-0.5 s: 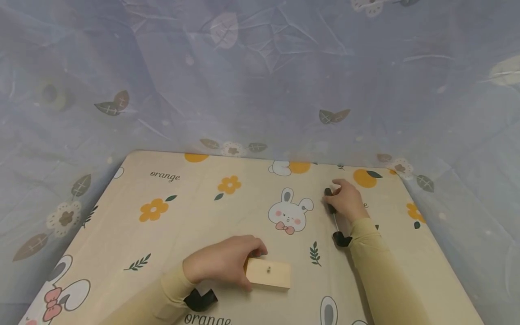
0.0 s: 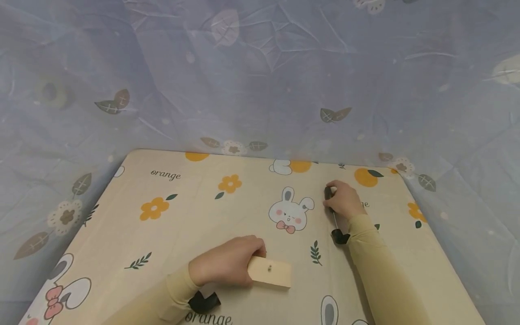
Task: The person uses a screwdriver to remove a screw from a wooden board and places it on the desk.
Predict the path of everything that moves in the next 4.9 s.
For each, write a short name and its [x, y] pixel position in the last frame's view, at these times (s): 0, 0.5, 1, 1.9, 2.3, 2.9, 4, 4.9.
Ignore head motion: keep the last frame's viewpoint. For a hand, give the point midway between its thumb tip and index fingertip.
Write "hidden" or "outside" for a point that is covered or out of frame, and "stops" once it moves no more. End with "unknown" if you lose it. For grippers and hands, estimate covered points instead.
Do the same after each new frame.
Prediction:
small wooden block: [269, 273] [272, 268] [273, 249] [269, 244] stops
black-handled screwdriver: [331, 204] [330, 195] [322, 188] [298, 200] [286, 210] [277, 214] [275, 217] [278, 214]
small metal screw: [270, 268] [274, 262] [273, 243] [269, 238] stops
left hand: [256, 271] [260, 262] [261, 248] [258, 241] stops
right hand: [325, 193] [326, 182] [322, 172] [298, 188] [286, 202] [276, 207] [275, 212] [273, 211]

